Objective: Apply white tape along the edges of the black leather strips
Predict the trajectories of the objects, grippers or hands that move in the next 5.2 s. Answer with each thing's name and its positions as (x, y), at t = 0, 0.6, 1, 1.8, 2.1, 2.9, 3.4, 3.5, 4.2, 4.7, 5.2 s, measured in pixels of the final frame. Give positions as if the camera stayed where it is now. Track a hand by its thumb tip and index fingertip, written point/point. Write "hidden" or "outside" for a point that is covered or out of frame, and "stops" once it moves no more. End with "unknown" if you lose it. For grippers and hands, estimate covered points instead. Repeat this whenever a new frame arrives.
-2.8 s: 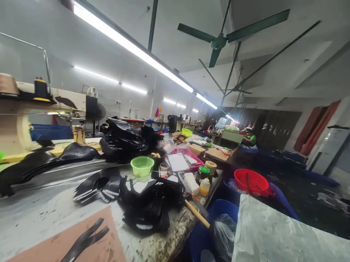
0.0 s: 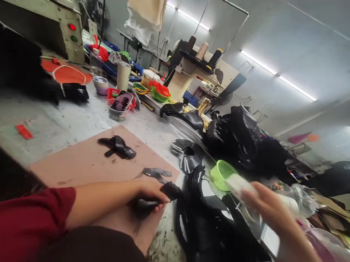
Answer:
narrow white tape roll: (238, 185) (150, 136) (152, 135) (172, 141) (173, 142) (105, 250) outside outside outside outside (143, 253)
wide white tape roll: (242, 191) (148, 139) (149, 139) (149, 132) stops
stack of black leather strips: (161, 196) (131, 200) (120, 191) (120, 191) (120, 191) (120, 191) (120, 191) (120, 191) (120, 191) (120, 191) (118, 193)
left hand: (171, 211)/(163, 207) (117, 204)/(127, 198) (132, 140)/(140, 136) (148, 143)/(156, 134) (163, 156)/(170, 152) (102, 217)/(119, 221) outside outside outside (36, 232)/(39, 221) (91, 187)/(108, 172)
right hand: (240, 190)/(247, 198) (145, 138)/(146, 138) (146, 139)/(147, 140) (175, 140)/(173, 143) (176, 139)/(176, 144) (95, 221)/(99, 196) outside outside outside (52, 231)/(54, 234) (131, 214)/(145, 207)

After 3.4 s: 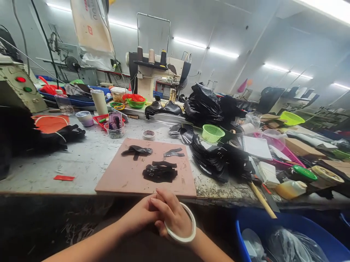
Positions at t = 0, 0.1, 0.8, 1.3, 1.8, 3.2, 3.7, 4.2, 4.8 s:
narrow white tape roll: (181, 222) (183, 233) (174, 236) (166, 202) (195, 185) (203, 160) (184, 179) (185, 173) (188, 165)
stack of black leather strips: (160, 173) (160, 173) (160, 173) (160, 173) (159, 176) (159, 174) (159, 173) (165, 166) (168, 173)
left hand: (171, 217)/(170, 206) (170, 224)/(170, 210) (161, 228)/(155, 215) (143, 195)/(135, 199) (141, 182)/(143, 170) (169, 150)/(169, 152) (154, 175)/(155, 169) (155, 168)/(158, 167) (158, 163)/(162, 166)
right hand: (157, 223)/(152, 200) (155, 232)/(153, 205) (147, 238)/(144, 207) (147, 195)/(147, 199) (175, 178)/(180, 170) (193, 151)/(196, 149) (171, 178)/(169, 168) (174, 171)/(172, 162) (174, 165)/(174, 160)

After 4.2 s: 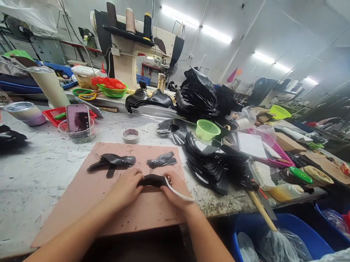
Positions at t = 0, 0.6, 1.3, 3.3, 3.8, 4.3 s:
narrow white tape roll: (179, 191) (182, 183) (178, 170) hidden hidden (254, 254)
stack of black leather strips: (152, 180) (157, 192) (161, 169) (161, 176) (158, 179) (154, 184)
wavy black leather strip: hidden hidden hidden hidden (162, 200) (157, 208)
left hand: (139, 187)/(142, 184) (142, 181)/(148, 184) (157, 168)/(152, 160) (157, 192)/(164, 179) (146, 224)/(154, 201) (127, 243)/(145, 230)
right hand: (165, 188)/(161, 177) (164, 184)/(164, 176) (160, 180)/(160, 162) unknown

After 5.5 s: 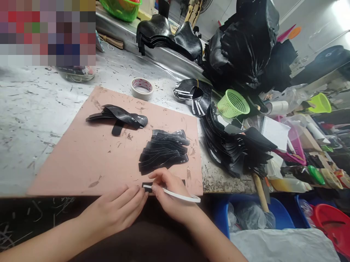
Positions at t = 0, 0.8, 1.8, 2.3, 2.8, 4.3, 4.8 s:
narrow white tape roll: (181, 196) (194, 199) (199, 195) (200, 198) (210, 196) (193, 217) (186, 194)
wavy black leather strip: (153, 186) (157, 186) (161, 181) (165, 181) (162, 182) (88, 142) (88, 142)
wavy black leather strip: hidden hidden hidden hidden hidden (166, 180) (152, 187)
left hand: (136, 203)/(147, 198) (138, 203)/(149, 198) (153, 193)/(162, 191) (164, 189)/(168, 188) (167, 192)/(170, 191) (115, 175)/(131, 172) (138, 205)/(147, 201)
right hand: (157, 186)/(150, 180) (171, 182)/(171, 186) (177, 177)/(178, 181) (182, 179)/(180, 183) (191, 179)/(190, 182) (169, 193)/(164, 187) (159, 185)/(152, 170)

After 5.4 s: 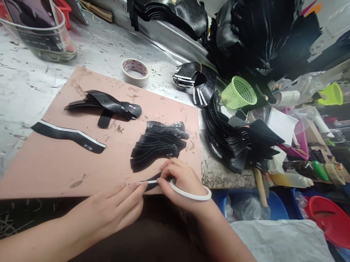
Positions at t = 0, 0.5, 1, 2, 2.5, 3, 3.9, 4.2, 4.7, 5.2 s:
narrow white tape roll: (190, 191) (192, 188) (198, 188) (209, 188) (206, 189) (215, 183) (185, 220) (177, 199) (168, 201) (176, 196)
wavy black leather strip: (151, 182) (157, 179) (162, 175) (170, 172) (166, 170) (170, 172) (68, 147) stops
wavy black leather strip: hidden hidden hidden hidden hidden hidden (146, 186) (137, 186) (135, 184) (142, 181)
left hand: (130, 202)/(142, 199) (146, 195)/(146, 195) (157, 191)/(161, 188) (167, 189)/(171, 183) (170, 192)/(178, 177) (170, 190)/(173, 188) (128, 209)/(139, 194) (118, 209)/(134, 198) (119, 206)/(136, 198) (128, 204)/(139, 198)
right hand: (161, 180)/(163, 182) (166, 176)/(166, 175) (175, 171)/(174, 175) (190, 171)/(189, 172) (188, 167)/(186, 170) (194, 171)/(190, 171) (162, 193)/(154, 189) (150, 183)/(140, 173) (145, 181)/(139, 178) (156, 175)/(153, 181)

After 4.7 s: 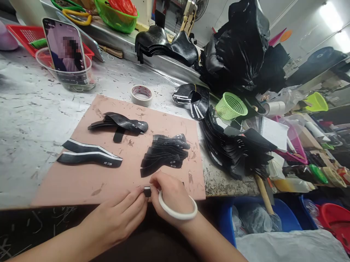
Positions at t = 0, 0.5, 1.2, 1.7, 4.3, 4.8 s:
narrow white tape roll: (178, 206) (184, 202) (195, 200) (199, 202) hidden hidden
wavy black leather strip: (148, 191) (152, 189) (164, 184) (164, 182) hidden hidden
left hand: (135, 212)/(148, 205) (141, 210)/(150, 205) (160, 198)/(164, 193) (167, 195)/(171, 190) (27, 30)/(11, 17) outside
right hand: (156, 188)/(151, 186) (165, 182)/(163, 188) (176, 181)/(175, 185) (182, 182)/(179, 187) unknown

